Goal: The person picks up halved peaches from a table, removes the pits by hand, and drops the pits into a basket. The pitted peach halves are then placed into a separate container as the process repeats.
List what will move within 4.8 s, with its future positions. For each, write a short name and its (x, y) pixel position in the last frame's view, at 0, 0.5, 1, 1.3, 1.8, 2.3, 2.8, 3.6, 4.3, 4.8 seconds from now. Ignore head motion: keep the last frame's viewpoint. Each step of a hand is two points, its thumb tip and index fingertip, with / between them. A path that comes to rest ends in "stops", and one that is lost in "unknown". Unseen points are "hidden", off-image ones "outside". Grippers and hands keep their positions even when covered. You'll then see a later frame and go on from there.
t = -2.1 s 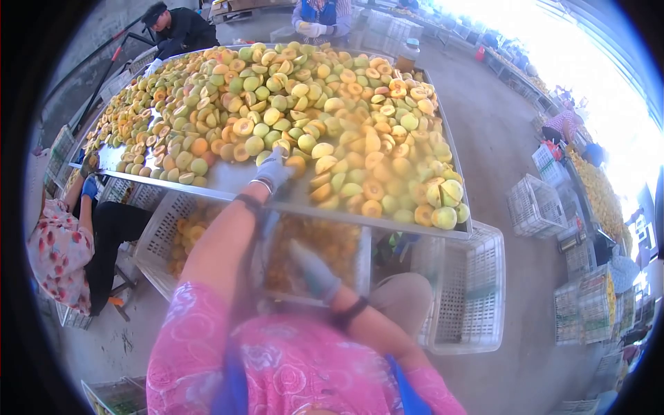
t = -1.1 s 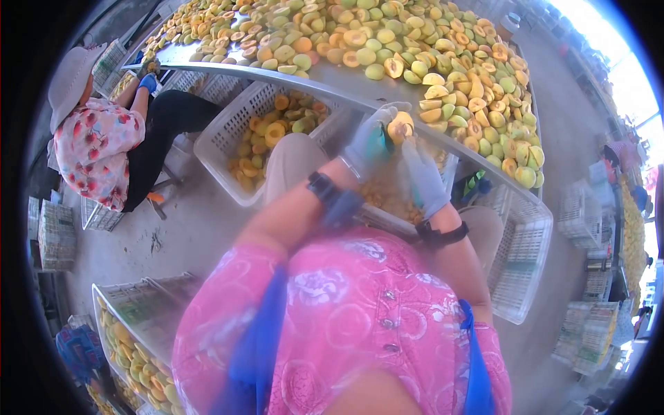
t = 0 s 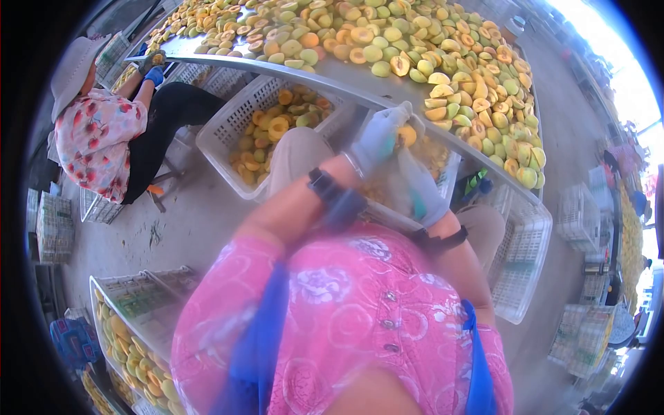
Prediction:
yellow peach half: (406, 135) (409, 137) (397, 153) (368, 124) hidden hidden hidden hidden hidden hidden
yellow-orange peach half: (399, 65) (399, 65) (399, 65) (399, 65) (399, 65) (406, 70) (393, 130) (430, 127) (424, 139) (404, 93)
small metal pitting knife: (400, 144) (395, 146) (388, 147) (384, 148) (415, 133) (411, 137) (418, 141) (434, 148) hidden hidden
left hand: (408, 110)/(419, 127) (406, 105)/(415, 130) (402, 121)/(409, 158) (350, 96)/(378, 111) (383, 64)/(377, 48) (400, 71)/(402, 59) (393, 129)/(407, 128) (430, 129)/(438, 131) (426, 139)/(429, 127) (392, 83)/(404, 81)
right hand: (407, 151)/(394, 163) (403, 155)/(393, 167) (399, 161)/(389, 180) (396, 152)/(395, 168) (419, 143)/(415, 151) (417, 144)/(411, 161) (411, 161)/(413, 153) (424, 160)/(425, 151) (419, 172)/(423, 159) (401, 209)/(396, 198)

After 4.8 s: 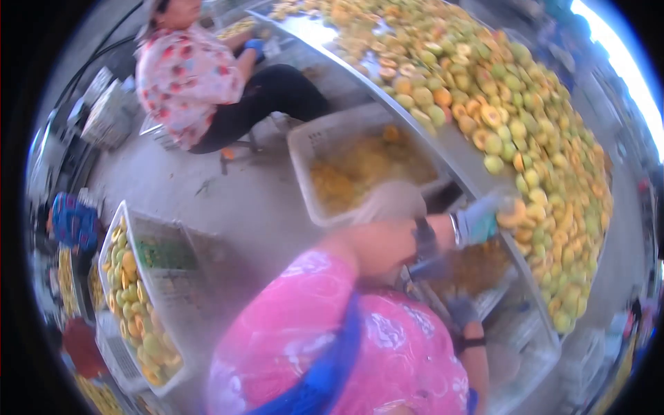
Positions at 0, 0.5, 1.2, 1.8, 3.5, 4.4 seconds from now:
yellow-orange peach half: (510, 213) (513, 216) (514, 227) (513, 227) (498, 234) (511, 269)
left hand: (507, 200)/(516, 201) (517, 237)/(525, 206) (514, 210)/(527, 216) (517, 210)/(525, 219) (495, 247)/(501, 241) (535, 247)/(520, 270)
right hand: (448, 303)/(448, 290) (515, 247)/(502, 250) (515, 243)/(503, 239) (510, 244)/(497, 244) (511, 273)/(484, 269) (503, 283)/(489, 281)

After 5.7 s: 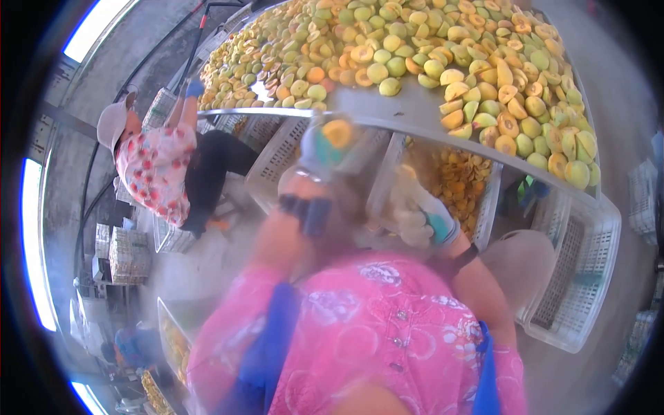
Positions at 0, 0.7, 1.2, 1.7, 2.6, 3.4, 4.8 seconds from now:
green-skinned peach half: (390, 87) (409, 104) (427, 122) (432, 143) (419, 147) (419, 170) hidden
yellow peach half: (452, 120) (452, 120) (452, 120) (452, 120) (452, 120) hidden (452, 105)
small metal pitting knife: (406, 173) (422, 150) (439, 143) (439, 151) hidden hidden hidden
left hand: (323, 115)/(343, 123) (404, 94)/(389, 76) (434, 136)/(434, 114) (423, 130)/(439, 124) (405, 119)/(424, 134) (429, 134)/(438, 177) (447, 103)/(435, 101)
right hand: (413, 185)/(428, 220) (427, 156)/(418, 172) (445, 155)/(436, 176) (443, 160)/(428, 161) (410, 176)/(392, 165) (419, 188)/(397, 197) (454, 161)/(442, 173)

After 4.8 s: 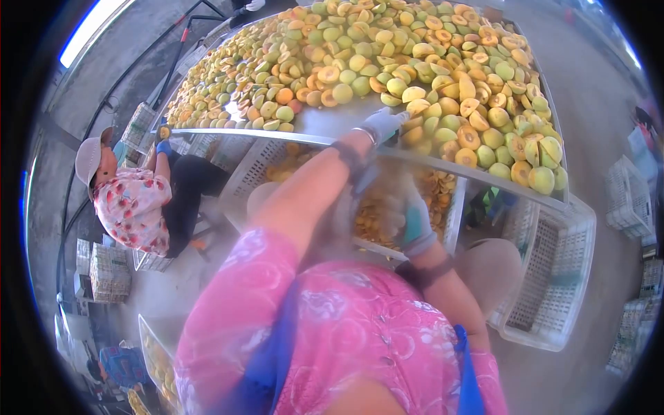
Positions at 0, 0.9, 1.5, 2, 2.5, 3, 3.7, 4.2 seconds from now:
yellow peach half: (411, 122) (383, 140) (395, 170) (401, 174) (386, 194) (287, 155) hidden hidden
orange peach half: (413, 136) (413, 136) (413, 136) (413, 136) (413, 136) (413, 136) (409, 134) (390, 149)
small metal pitting knife: hidden (402, 167) (399, 173) (396, 180) (387, 183) (377, 186) (401, 169) (402, 169)
left hand: (408, 120)/(397, 119) (384, 135)/(391, 126) (391, 155)/(404, 148) (391, 140)/(412, 158) (390, 160)/(399, 190) (284, 129)/(297, 132) (409, 141)/(398, 124) (398, 156)/(399, 135)
right hand: (410, 178)/(397, 190) (410, 177)/(397, 180) (404, 182)/(391, 182) (395, 192)/(383, 189) (387, 204)/(382, 219) (390, 196)/(388, 214) (407, 180)/(396, 193) (406, 183)/(395, 179)

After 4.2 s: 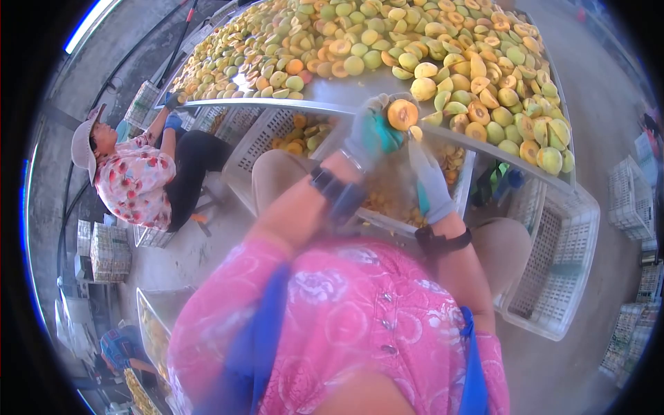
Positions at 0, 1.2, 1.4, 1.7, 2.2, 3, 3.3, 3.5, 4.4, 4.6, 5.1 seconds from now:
orange peach half: (403, 114) (407, 139) (400, 146) (375, 132) hidden hidden hidden hidden hidden hidden hidden
large yellow peach half: (423, 89) (423, 89) (423, 89) (423, 89) (423, 89) (407, 99) (406, 123) (409, 128) (417, 128) (415, 132) (410, 143)
small metal pitting knife: (414, 135) hidden hidden (381, 151) (405, 134) (411, 132) (417, 129) (418, 131) (411, 138) hidden hidden
left hand: (410, 122)/(411, 101) (401, 106)/(416, 136) (401, 114)/(411, 149) (363, 102)/(387, 127) (370, 89)/(369, 84) (407, 96)/(411, 85) (409, 119)/(412, 106) (403, 116)/(412, 109) (407, 98)/(422, 115) (399, 100)/(416, 119) (403, 110)/(414, 132)
right hand: (417, 148)/(406, 145) (407, 156)/(395, 158) (405, 160)/(394, 172) (394, 164)/(388, 179) (413, 146)/(407, 160) (416, 144)/(404, 146) (418, 140)/(409, 142) (419, 140)/(411, 143) (399, 159)/(396, 156) (407, 158)/(397, 167) (399, 158)/(398, 175)

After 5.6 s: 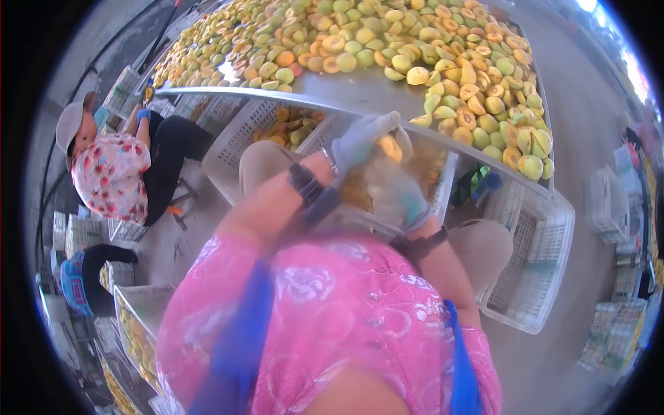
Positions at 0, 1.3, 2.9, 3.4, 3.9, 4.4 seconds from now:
left hand: (395, 117)/(405, 149) (363, 139)/(374, 129) (332, 67)/(345, 66) (337, 67)/(351, 68) (340, 64)/(354, 66) (334, 67)/(348, 69)
right hand: (385, 164)/(377, 179) (412, 162)/(422, 147) (485, 96)/(488, 89) (475, 73)/(483, 71) (467, 78)/(472, 73) (495, 79)/(503, 76)

